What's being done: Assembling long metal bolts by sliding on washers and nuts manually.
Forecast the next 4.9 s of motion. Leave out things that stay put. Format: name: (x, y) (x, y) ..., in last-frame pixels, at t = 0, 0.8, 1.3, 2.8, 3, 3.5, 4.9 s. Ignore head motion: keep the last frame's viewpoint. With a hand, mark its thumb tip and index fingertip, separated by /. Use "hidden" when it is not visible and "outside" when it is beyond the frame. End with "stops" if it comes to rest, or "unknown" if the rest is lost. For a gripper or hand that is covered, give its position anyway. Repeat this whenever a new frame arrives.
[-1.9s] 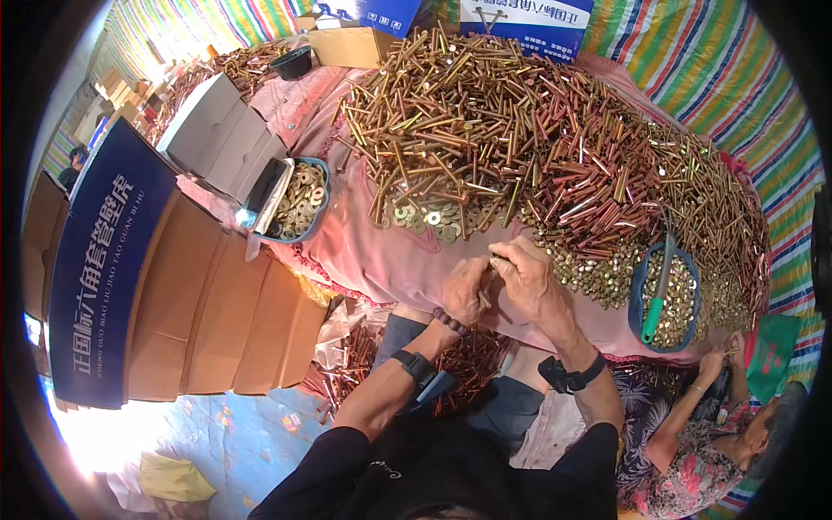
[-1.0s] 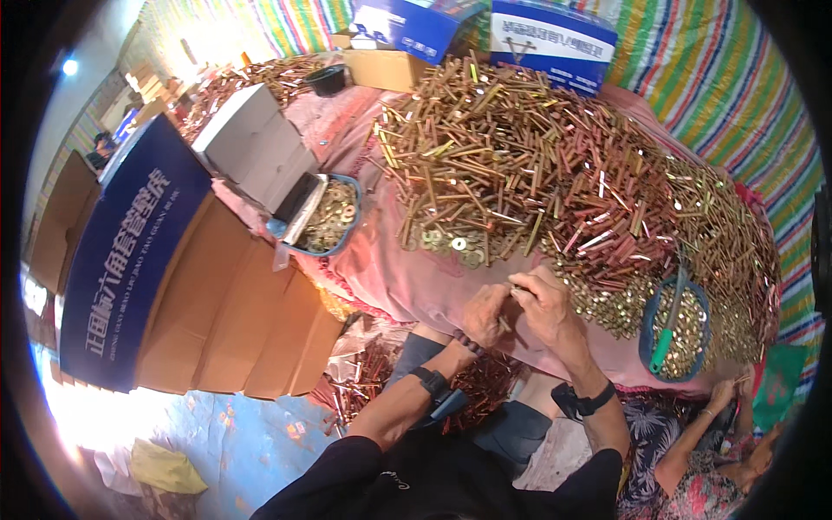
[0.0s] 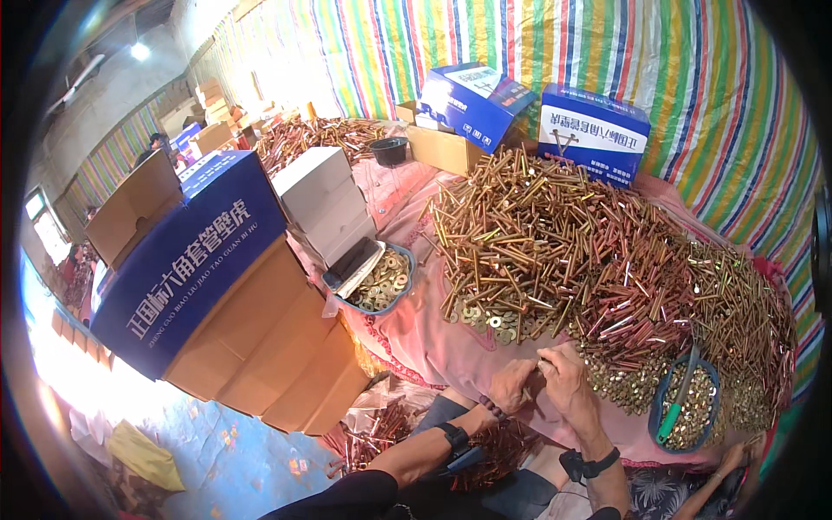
long brass-colored bolt: (536, 365) (526, 366) (533, 368) (445, 335) (443, 337) (451, 342) (444, 353)
left hand: (538, 381)/(538, 364) (525, 382)/(529, 368) (534, 383)/(535, 372) (464, 344)/(464, 332) (463, 348)/(462, 335) (473, 355)/(472, 339) (459, 367)/(462, 355)
right hand: (543, 365)/(545, 355) (531, 362)/(544, 358) (535, 366)/(546, 357) (548, 405)/(564, 398) (544, 406)/(565, 391) (544, 402)/(567, 386) (546, 402)/(570, 379)

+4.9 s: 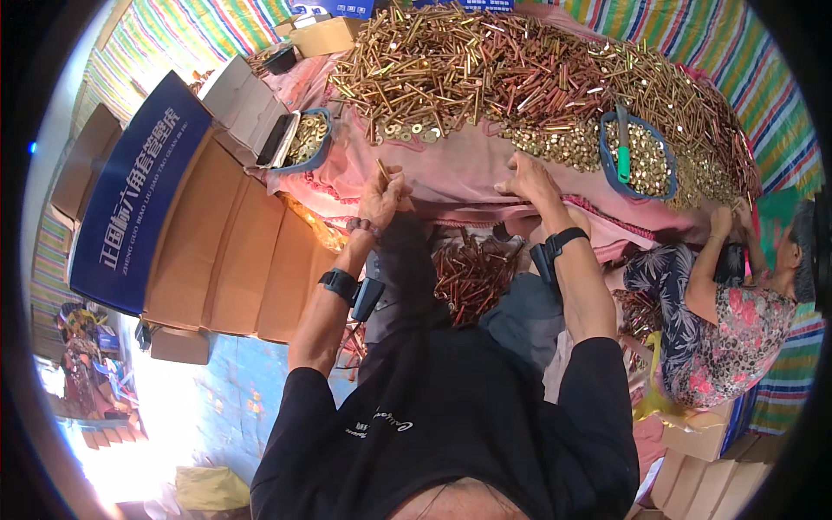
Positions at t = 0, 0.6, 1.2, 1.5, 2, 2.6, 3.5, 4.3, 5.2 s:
long brass-colored bolt: (383, 170) (361, 188) (365, 193) (359, 198) (367, 193) (380, 188) (368, 194) stops
left hand: (401, 175)/(401, 169) (377, 190)/(379, 187) (375, 200)/(373, 192) (371, 203)/(370, 195) (379, 197)/(379, 194) (389, 191)/(390, 186) (375, 199)/(377, 193) (375, 197)/(378, 195) (370, 198)/(371, 196)

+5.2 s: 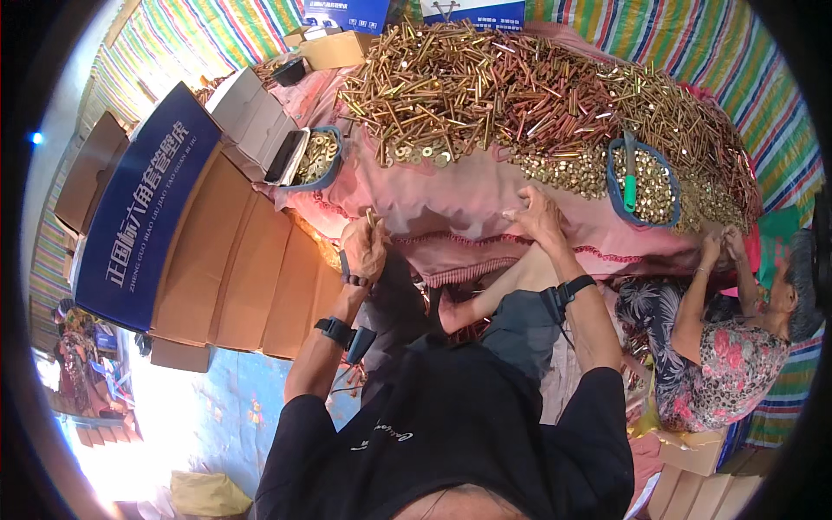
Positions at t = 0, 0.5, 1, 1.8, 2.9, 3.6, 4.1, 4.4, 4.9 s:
long brass-colored bolt: (370, 218) (365, 219) (362, 222) (379, 217) (418, 183) (461, 165) (461, 180) (468, 178) (468, 180)
left hand: (378, 221)/(380, 219) (374, 224)/(375, 224) (372, 224)/(373, 225) (386, 222)/(389, 222) (431, 186)/(437, 190) (470, 167)/(472, 170) (467, 181)/(469, 174) (476, 180)/(478, 176) (476, 181)/(477, 181)
right hand: (507, 214)/(521, 191) (508, 214)/(523, 194) (508, 213)/(524, 193) (505, 212)/(521, 190) (517, 212)/(525, 196) (508, 193)/(510, 191) (474, 167)/(479, 157) (470, 164)/(475, 156) (467, 164)/(471, 155)

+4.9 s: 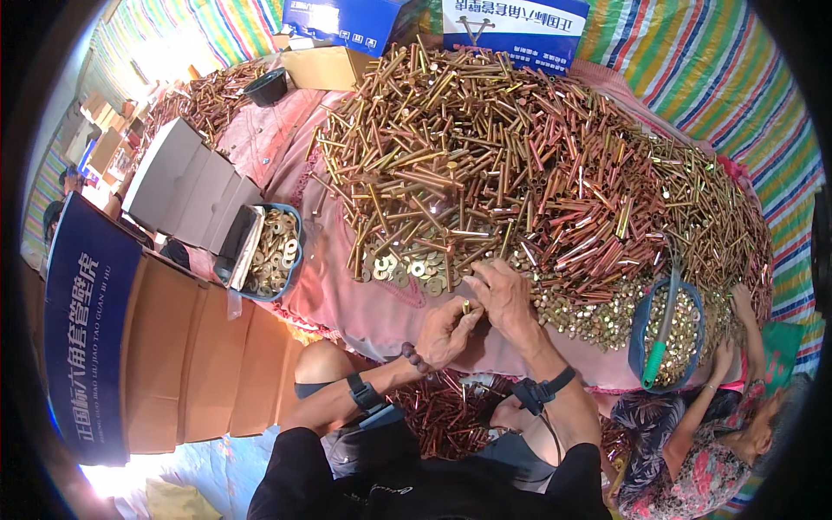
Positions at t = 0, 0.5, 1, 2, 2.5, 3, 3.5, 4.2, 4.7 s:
long brass-colored bolt: (467, 308) (475, 307) (478, 308) (472, 306) (478, 305) (482, 310) (483, 311) (483, 314) (469, 318)
flat metal washer: hidden (492, 272) (483, 296) hidden hidden hidden hidden hidden hidden
copper-colored sleeve: hidden hidden hidden hidden (546, 252) (490, 299) (493, 302) (493, 305) (473, 316)
left hand: (476, 314)/(478, 309) (484, 309)/(485, 306) (481, 315)/(480, 312) (480, 313)/(478, 287) (488, 310)/(490, 290) (489, 319)/(491, 298) (490, 320)/(492, 297) (491, 321)/(491, 299) (476, 324)/(478, 297)
right hand: (470, 283)/(477, 268) (486, 269)/(488, 269) (491, 291)/(491, 300) (545, 248)/(564, 228) (565, 241)/(569, 230) (496, 290)/(508, 270) (500, 291)/(511, 274) (499, 298)/(510, 281) (488, 311)/(489, 301)

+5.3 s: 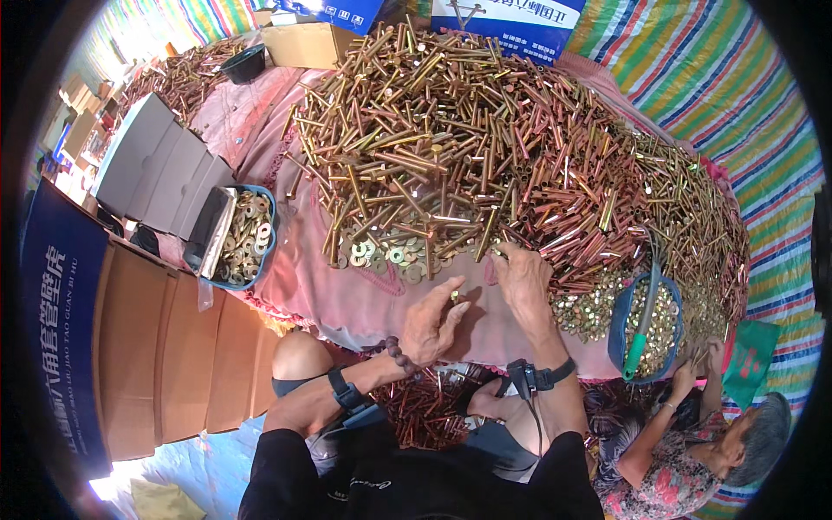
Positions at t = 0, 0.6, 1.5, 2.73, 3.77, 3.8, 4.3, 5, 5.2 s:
long brass-colored bolt: (455, 298) (462, 294) (465, 305) (450, 322) hidden hidden hidden hidden hidden
small metal nut: hidden (490, 278) (469, 301) hidden hidden hidden hidden hidden hidden
long brass-colored bolt: hidden hidden hidden hidden (480, 265) (472, 275) (449, 290) stops
left hand: (462, 306)/(460, 277) (467, 305)/(467, 278) (467, 311)/(469, 296) (463, 329)/(467, 316) (460, 309)/(460, 282) (457, 303)/(453, 272) (456, 301)/(458, 296) (450, 301)/(449, 295) (450, 300)/(450, 297)
right hand: (493, 257)/(499, 253) (499, 274)/(485, 261) (467, 306)/(471, 288) (459, 313)/(486, 316) (489, 261)/(489, 249) (482, 267)/(481, 255) (478, 258)/(482, 242) (471, 269)/(481, 251) (472, 277)/(484, 268)

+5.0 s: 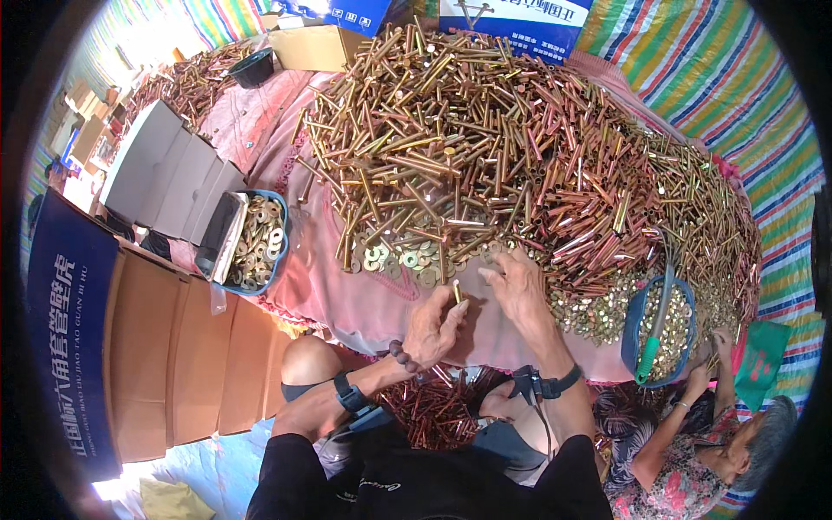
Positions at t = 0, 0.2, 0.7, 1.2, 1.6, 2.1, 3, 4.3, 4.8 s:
long brass-colored bolt: (456, 292) (459, 292) (473, 301) (470, 296) (469, 298) (470, 294) (467, 296) (475, 301) (471, 309)
copper-colored sleeve: hidden hidden hidden hidden hidden (509, 265) (468, 301) (472, 307) hidden
small metal nut: hidden hidden hidden hidden hidden hidden (535, 270) (481, 296) hidden
left hand: (463, 304)/(462, 298) (463, 303)/(463, 300) (474, 307)/(472, 302) (471, 307)/(468, 295) (474, 312)/(475, 282) (474, 304)/(478, 289) (471, 307)/(472, 281) (477, 312)/(479, 284) (475, 313)/(474, 307)
right hand: (484, 271)/(495, 254) (486, 279)/(497, 271) (480, 282)/(479, 283) (505, 255)/(515, 239) (516, 248)/(522, 234) (522, 252)/(516, 251) (532, 275)/(536, 264) (486, 301)/(481, 289) (476, 307)/(483, 299)

